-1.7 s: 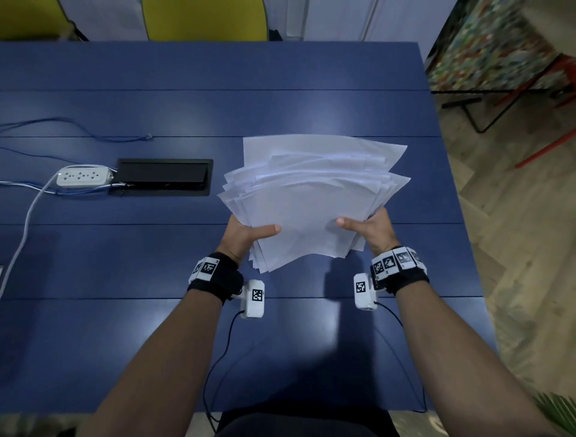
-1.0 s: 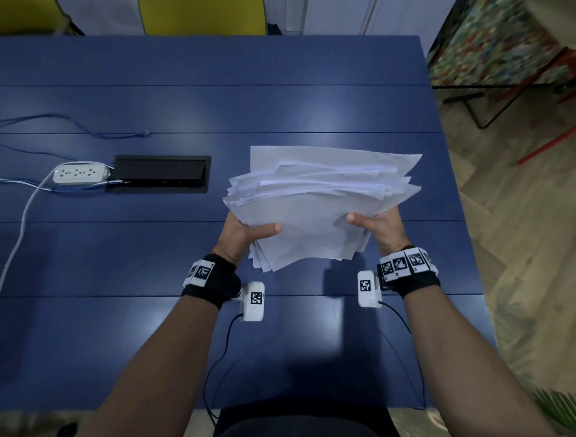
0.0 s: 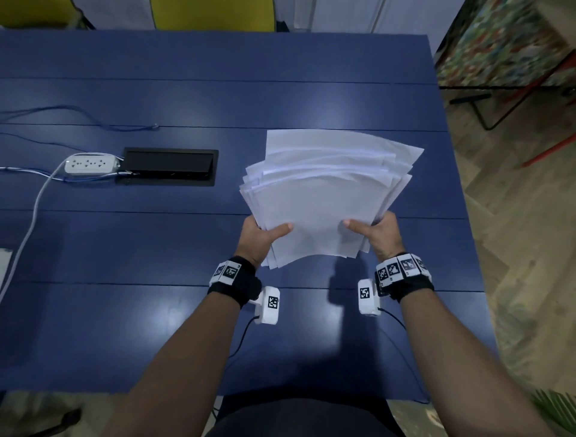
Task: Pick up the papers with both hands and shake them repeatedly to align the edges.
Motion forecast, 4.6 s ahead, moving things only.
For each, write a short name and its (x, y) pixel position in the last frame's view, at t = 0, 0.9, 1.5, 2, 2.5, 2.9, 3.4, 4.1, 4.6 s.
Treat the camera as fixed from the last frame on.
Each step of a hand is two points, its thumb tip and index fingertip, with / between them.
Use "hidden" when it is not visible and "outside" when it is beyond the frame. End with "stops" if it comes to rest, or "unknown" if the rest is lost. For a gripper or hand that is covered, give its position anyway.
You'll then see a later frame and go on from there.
stack of white papers: (324, 194) (324, 191) (322, 188) (328, 192) (329, 194) (328, 195) (328, 199) (327, 203) (325, 209)
left hand: (292, 226)/(286, 212) (291, 226)/(285, 212) (290, 230)/(284, 217) (286, 205)/(278, 186) (281, 181)/(275, 176) (266, 170)/(271, 183) (274, 156)/(272, 174) (272, 163)/(267, 173) (242, 184)/(272, 174)
right hand: (346, 223)/(350, 209) (331, 227)/(339, 211) (335, 230)/(344, 215) (353, 209)/(360, 183) (360, 202)/(375, 177) (358, 207)/(373, 183) (360, 202)/(376, 180) (357, 204)/(373, 178) (353, 209)/(365, 188)

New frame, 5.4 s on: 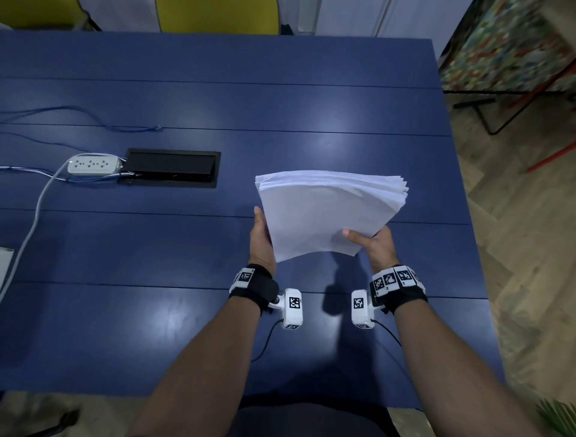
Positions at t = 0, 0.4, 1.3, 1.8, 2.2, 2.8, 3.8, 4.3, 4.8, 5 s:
stack of white papers: (327, 212) (329, 214) (333, 215) (334, 217) (328, 218) (332, 217) (330, 220) (337, 210) (306, 172) (311, 169)
left hand: (258, 208)/(288, 203) (241, 189)/(284, 188) (285, 187)/(282, 187) (303, 223)/(289, 203) (297, 228)/(292, 211) (299, 229)/(291, 212) (301, 250)/(299, 234) (292, 246)/(288, 244) (285, 226)/(285, 210) (280, 221)/(283, 208)
right hand: (344, 237)/(350, 219) (355, 230)/(362, 211) (364, 214)/(384, 187) (399, 192)/(394, 186) (406, 185)/(393, 186) (439, 188)/(390, 173) (352, 233)/(356, 218) (351, 234)/(352, 222) (349, 236)/(350, 217) (348, 236)/(347, 229)

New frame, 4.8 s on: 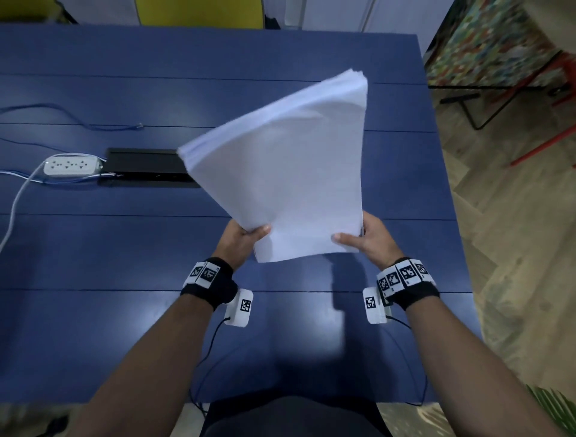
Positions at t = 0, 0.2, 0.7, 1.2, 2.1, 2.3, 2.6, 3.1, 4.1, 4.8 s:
stack of white papers: (290, 171) (296, 169) (291, 164) (305, 210) (306, 211) (304, 206) (309, 214) (309, 209) stops
left hand: (270, 226)/(270, 211) (265, 221)/(268, 208) (268, 228)/(272, 214) (273, 227)/(272, 216) (270, 236)/(271, 224) (270, 236)/(271, 226) (270, 235)/(272, 220) (278, 214)/(264, 193) (280, 191)/(261, 170) (289, 211)/(265, 184)
right hand: (335, 235)/(336, 216) (334, 236)/(333, 229) (328, 205)/(333, 183) (324, 226)/(332, 215) (321, 239)/(329, 221) (317, 240)/(323, 224) (324, 236)/(332, 220) (331, 215)/(342, 193) (338, 201)/(359, 168) (415, 177)/(366, 165)

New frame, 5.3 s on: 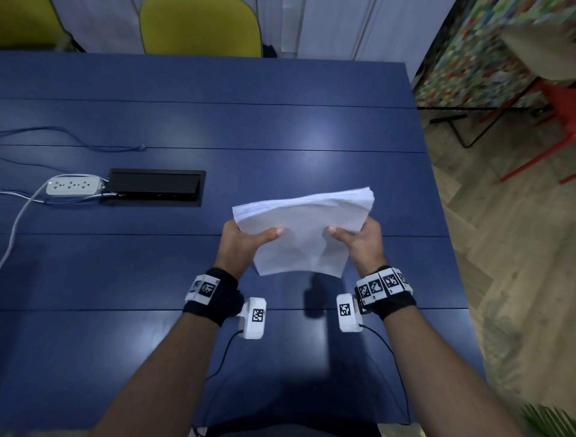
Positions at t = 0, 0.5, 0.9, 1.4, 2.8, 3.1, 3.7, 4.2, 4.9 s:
stack of white papers: (302, 233) (284, 248) (282, 255) (291, 245) (296, 246) (282, 240) (288, 240) (291, 237) (302, 235)
left hand: (280, 233)/(274, 217) (257, 245)/(234, 253) (227, 256)/(225, 250) (247, 271)/(241, 261) (249, 269)/(244, 256) (232, 271)/(225, 259) (261, 240)/(257, 227) (262, 245)/(254, 232) (261, 244)/(250, 212)
right hand: (329, 231)/(334, 216) (290, 236)/(314, 233) (341, 263)/(343, 244) (327, 264)/(331, 260) (330, 266)/(332, 259) (343, 239)/(342, 234) (322, 224)/(335, 204) (316, 246)/(326, 232) (324, 238)/(334, 218)

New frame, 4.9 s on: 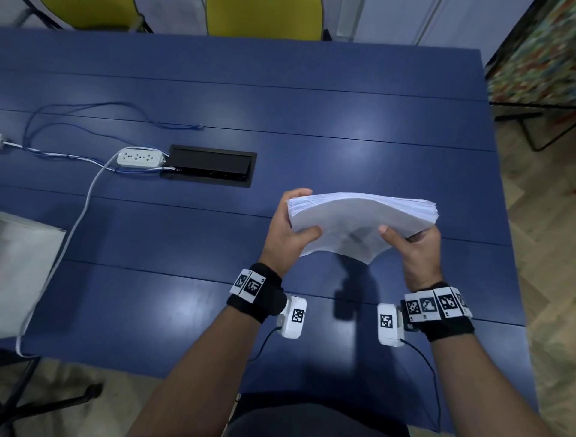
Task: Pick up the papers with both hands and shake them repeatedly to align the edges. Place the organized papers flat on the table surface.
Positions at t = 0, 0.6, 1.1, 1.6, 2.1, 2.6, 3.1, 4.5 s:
stack of white papers: (358, 223) (353, 219) (353, 220) (353, 221) (349, 222) (347, 219) (342, 219) (313, 249)
left hand: (317, 228)/(309, 195) (296, 187)/(301, 178) (329, 196)/(298, 172) (299, 185)/(303, 182) (318, 226)/(305, 201) (307, 231)/(309, 215) (319, 241)/(316, 225) (280, 285)/(264, 282)
right hand: (381, 229)/(392, 210) (381, 228)/(394, 202) (383, 224)/(397, 197) (380, 227)/(395, 200) (373, 230)/(381, 213) (370, 230)/(379, 215) (363, 237)/(368, 220) (347, 302)/(353, 290)

